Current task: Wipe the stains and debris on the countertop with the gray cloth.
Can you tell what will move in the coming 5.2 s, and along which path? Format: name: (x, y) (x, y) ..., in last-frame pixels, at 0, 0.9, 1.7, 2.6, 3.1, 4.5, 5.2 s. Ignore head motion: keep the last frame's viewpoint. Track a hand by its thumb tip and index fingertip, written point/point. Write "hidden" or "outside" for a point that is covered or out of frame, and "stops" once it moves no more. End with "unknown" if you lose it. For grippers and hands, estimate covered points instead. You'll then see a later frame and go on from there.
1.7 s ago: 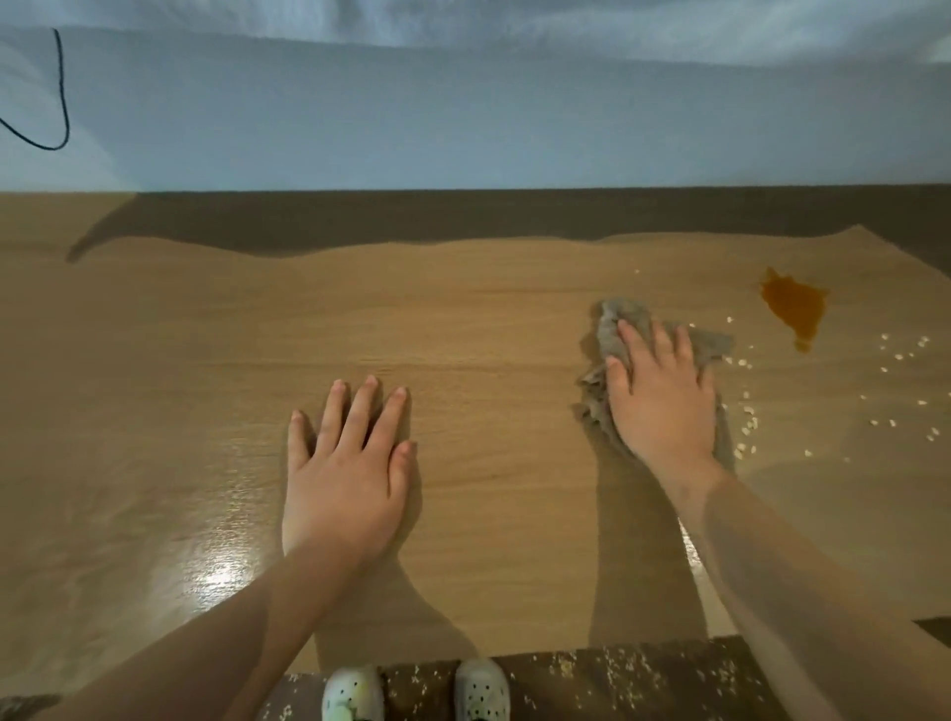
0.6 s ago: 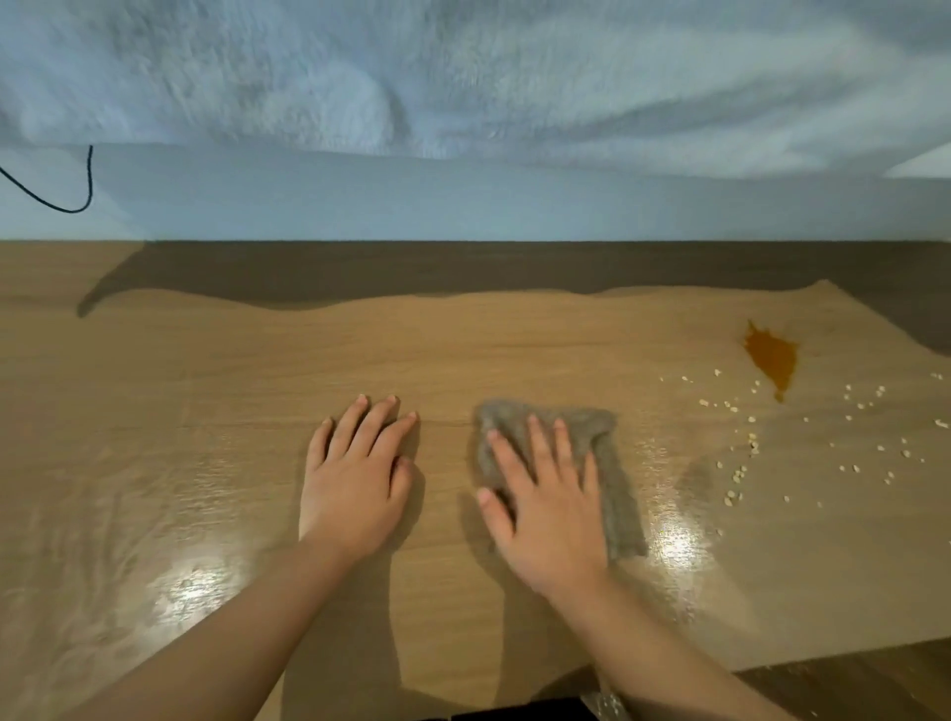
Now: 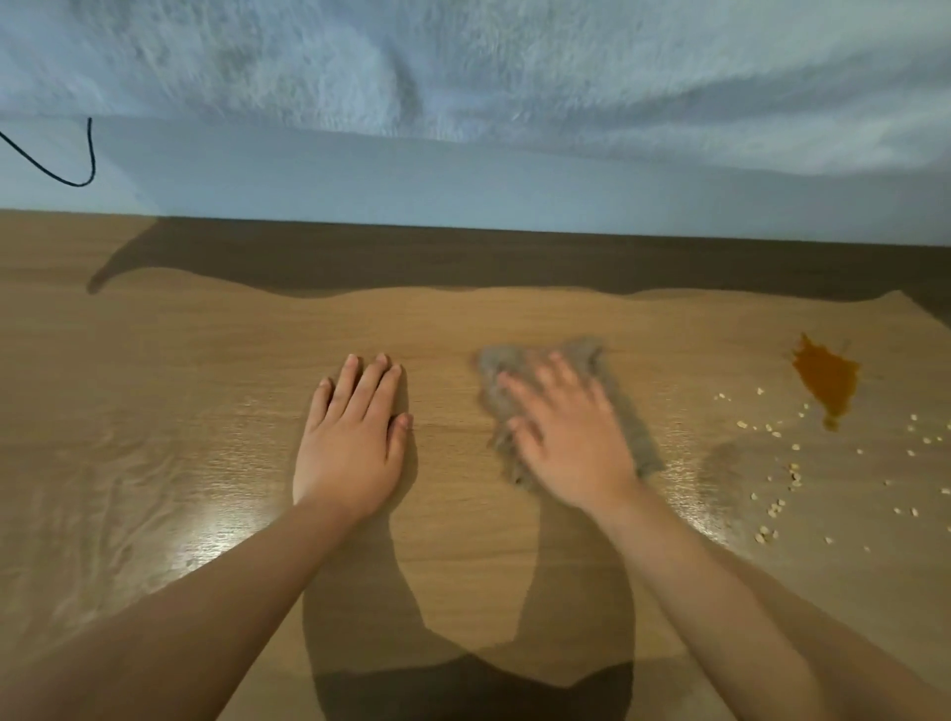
gray cloth: (562, 409) (593, 352) (729, 439) (730, 535) (755, 623) (805, 536) (883, 438)
left hand: (403, 410)/(392, 362) (404, 412)/(390, 371) (483, 437)/(461, 381) (568, 554)/(532, 468) (588, 599)/(572, 521) (711, 553)/(665, 472) (672, 490)/(636, 437)
right hand: (513, 411)/(501, 368) (539, 335)/(557, 291) (682, 424)/(686, 375) (676, 539)/(662, 477) (694, 619)/(686, 549) (756, 547)/(721, 489) (834, 412)/(855, 372)

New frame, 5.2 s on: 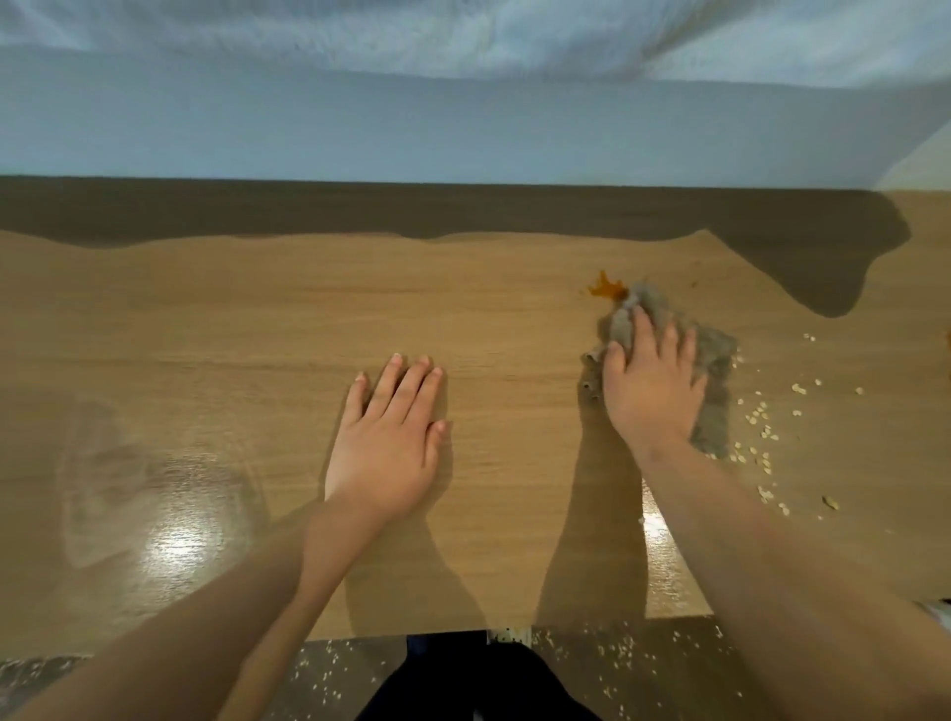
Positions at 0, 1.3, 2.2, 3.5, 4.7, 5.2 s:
gray cloth: (661, 364) (595, 298) (462, 245) (664, 280) (776, 263) (811, 335)
left hand: (440, 417)/(429, 374) (418, 362)/(399, 321) (419, 362)/(399, 318) (574, 334)/(531, 290) (586, 305)/(547, 265) (585, 308)/(548, 268)
right hand: (614, 341)/(642, 304) (543, 285)/(562, 248) (424, 251)/(409, 217) (624, 292)/(609, 254) (755, 255)/(728, 232) (803, 326)/(769, 305)

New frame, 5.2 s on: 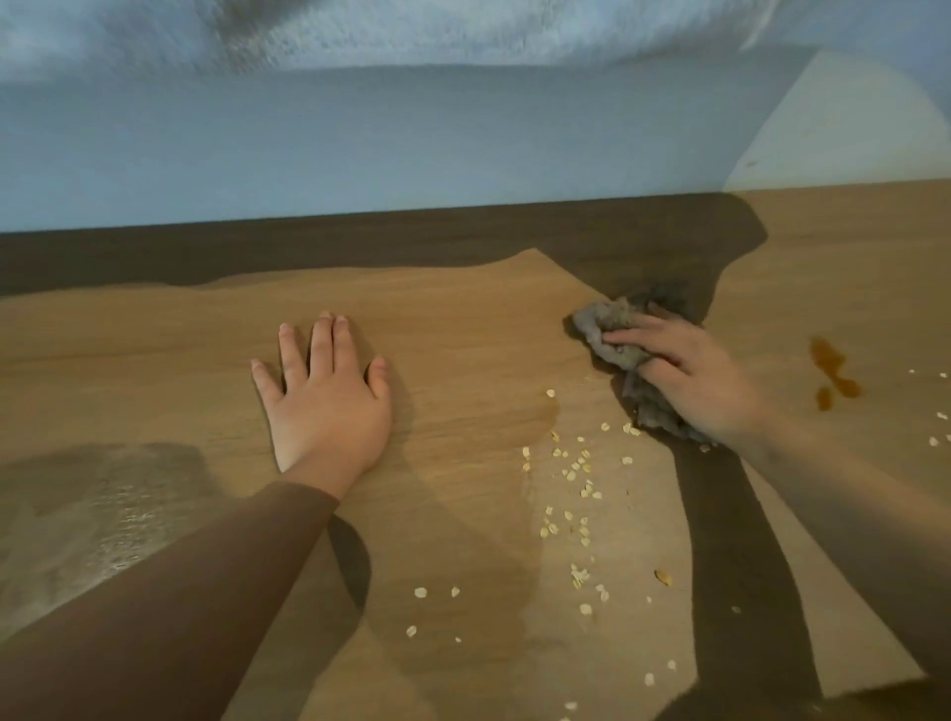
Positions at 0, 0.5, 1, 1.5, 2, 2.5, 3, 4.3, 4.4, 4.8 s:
gray cloth: (646, 361) (630, 476) (575, 460) (560, 476) (518, 494) (469, 536) (446, 692) (804, 547) (695, 579) (719, 436)
left hand: (374, 352)/(336, 308) (395, 416)/(369, 357) (396, 418)/(370, 351) (399, 420)/(375, 352) (347, 534)/(343, 479) (318, 555)/(320, 498) (277, 672)/(289, 587) (424, 613)/(399, 528) (425, 613)/(400, 528) (438, 626)/(406, 525)
right hand: (637, 351)/(599, 330) (624, 491)/(575, 450) (580, 498)/(526, 476) (565, 519)/(502, 490) (513, 520)/(452, 482) (451, 563)/(392, 538) outside/(361, 677) (762, 541)/(758, 482) (662, 599)/(635, 539) (688, 434)/(677, 384)

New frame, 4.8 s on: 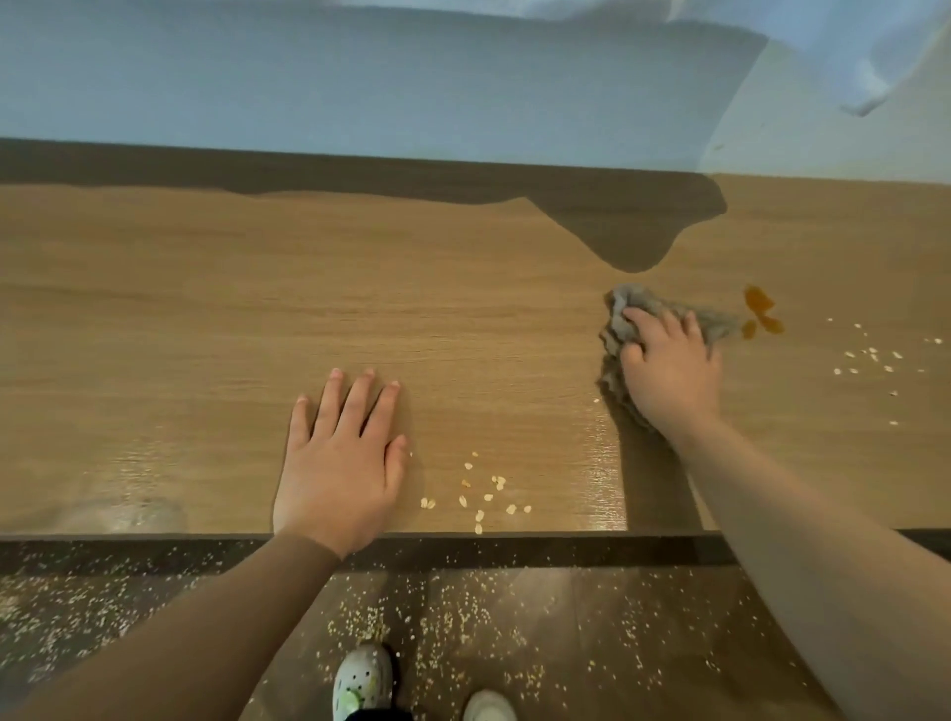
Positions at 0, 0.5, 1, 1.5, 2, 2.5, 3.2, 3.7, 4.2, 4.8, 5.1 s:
gray cloth: (654, 345) (598, 348) (584, 399) (498, 413) (479, 389) (205, 450) (206, 513) (450, 499) (684, 465) (725, 351) (688, 396)
left hand: (403, 428)/(390, 371) (398, 428)/(388, 371) (376, 429)/(387, 372) (172, 443)/(171, 373) (69, 413)/(49, 362) (47, 426)/(69, 383) (130, 470)/(136, 406) (340, 480)/(364, 422) (587, 403)/(553, 351) (590, 404)/(544, 373) (592, 370)/(559, 345)
right hand: (627, 339)/(626, 305) (575, 341)/(563, 306) (556, 389)/(577, 323) (471, 417)/(481, 365) (442, 379)/(476, 336) (209, 459)/(166, 434) (179, 545)/(172, 502) (437, 505)/(426, 445) (647, 483)/(629, 457) (706, 345)/(691, 330) (679, 416)/(644, 389)

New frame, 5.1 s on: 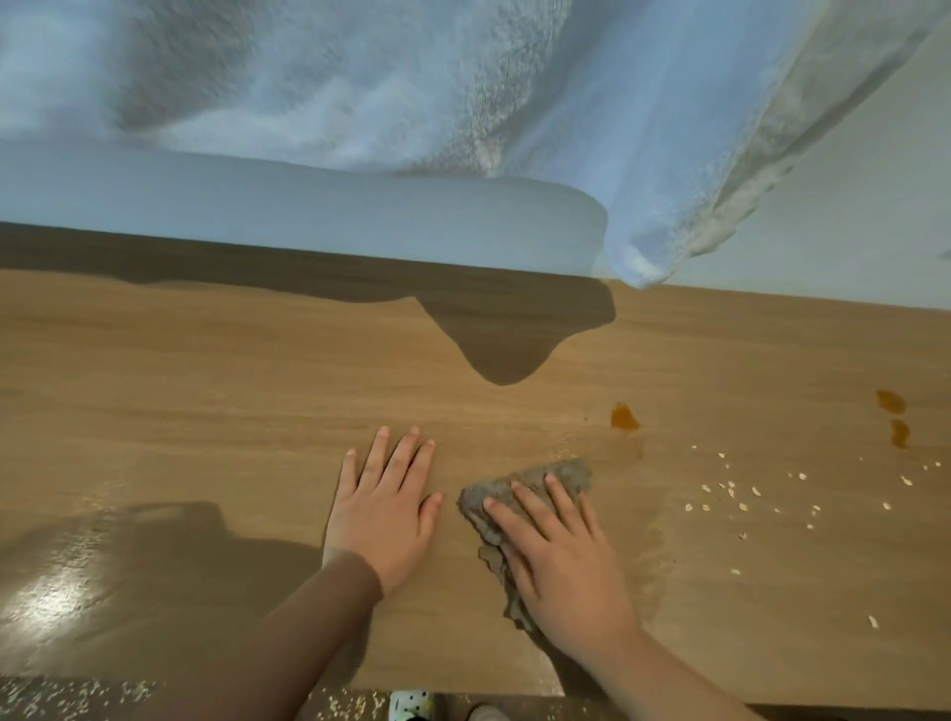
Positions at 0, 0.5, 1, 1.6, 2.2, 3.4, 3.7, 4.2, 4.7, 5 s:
gray cloth: (528, 528) (543, 418) (566, 373) (614, 432) (628, 489) (689, 614) (707, 599) (671, 635) (756, 670) (949, 620)
left hand: (435, 492)/(420, 455) (459, 431)/(446, 385) (457, 434)/(444, 399) (460, 435)/(445, 397) (498, 443)/(462, 404) (634, 594)/(594, 505) (599, 624)/(569, 536) (571, 614)/(553, 550) (662, 581)/(639, 518) (677, 546)/(637, 501)
right hand: (509, 552)/(490, 514) (528, 419)/(515, 399) (546, 374)/(534, 350) (596, 431)/(574, 404) (615, 498)/(587, 475) (677, 656)/(627, 619) (666, 603)/(640, 549) (638, 658)/(617, 594) (749, 695)/(705, 637) (914, 598)/(926, 541)

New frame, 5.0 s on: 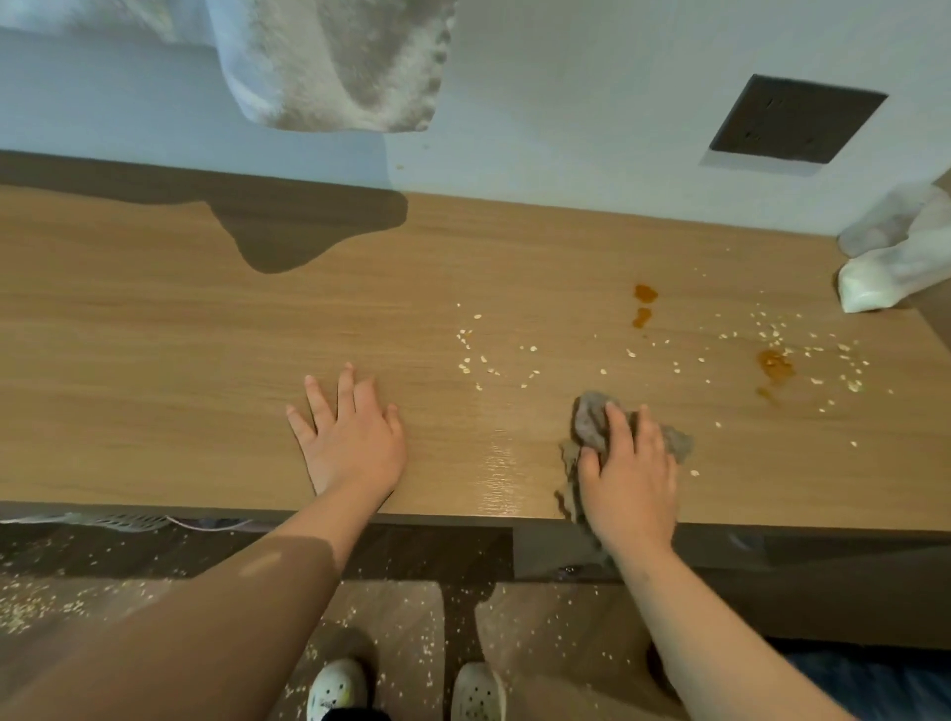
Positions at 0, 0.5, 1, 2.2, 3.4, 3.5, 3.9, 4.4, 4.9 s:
gray cloth: (617, 453) (636, 382) (583, 361) (484, 294) (426, 215) (421, 251) (424, 284) (482, 356) (509, 424)
left hand: (388, 398)/(369, 367) (407, 391)/(379, 352) (404, 383)/(384, 331) (353, 337)/(335, 297) (355, 334)/(344, 292) (355, 333)/(344, 294) (345, 333)/(343, 296) (350, 409)/(350, 354) (358, 429)/(354, 372)
right hand: (590, 436)/(612, 391) (615, 369)/(635, 336) (561, 349)/(563, 313) (464, 293)/(451, 262) (402, 208)/(391, 193) (406, 245)/(383, 231) (420, 284)/(387, 270) (478, 346)/(444, 326) (496, 425)/(469, 386)

